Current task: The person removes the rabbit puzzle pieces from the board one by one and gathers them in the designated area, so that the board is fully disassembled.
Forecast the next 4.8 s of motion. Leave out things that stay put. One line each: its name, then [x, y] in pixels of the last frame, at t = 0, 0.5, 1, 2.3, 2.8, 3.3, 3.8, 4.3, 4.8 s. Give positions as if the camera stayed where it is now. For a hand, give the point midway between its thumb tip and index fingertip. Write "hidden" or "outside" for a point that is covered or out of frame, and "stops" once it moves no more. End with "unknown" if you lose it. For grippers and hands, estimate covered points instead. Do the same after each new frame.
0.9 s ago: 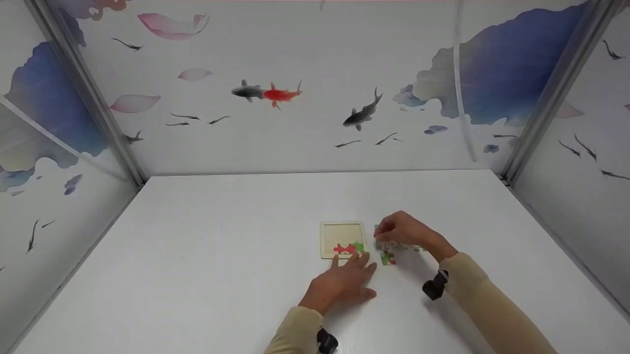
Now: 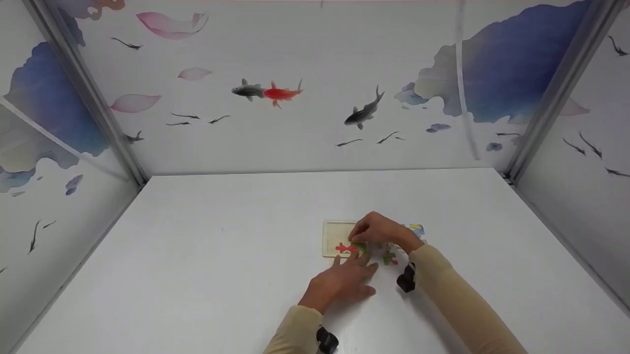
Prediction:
red puzzle piece: [345, 249] [345, 248] [346, 247] [406, 251] [407, 260] stops
right hand: [356, 240] [356, 243] [356, 244] [414, 246] [417, 259] [408, 250] [369, 237] [361, 246] [370, 235]

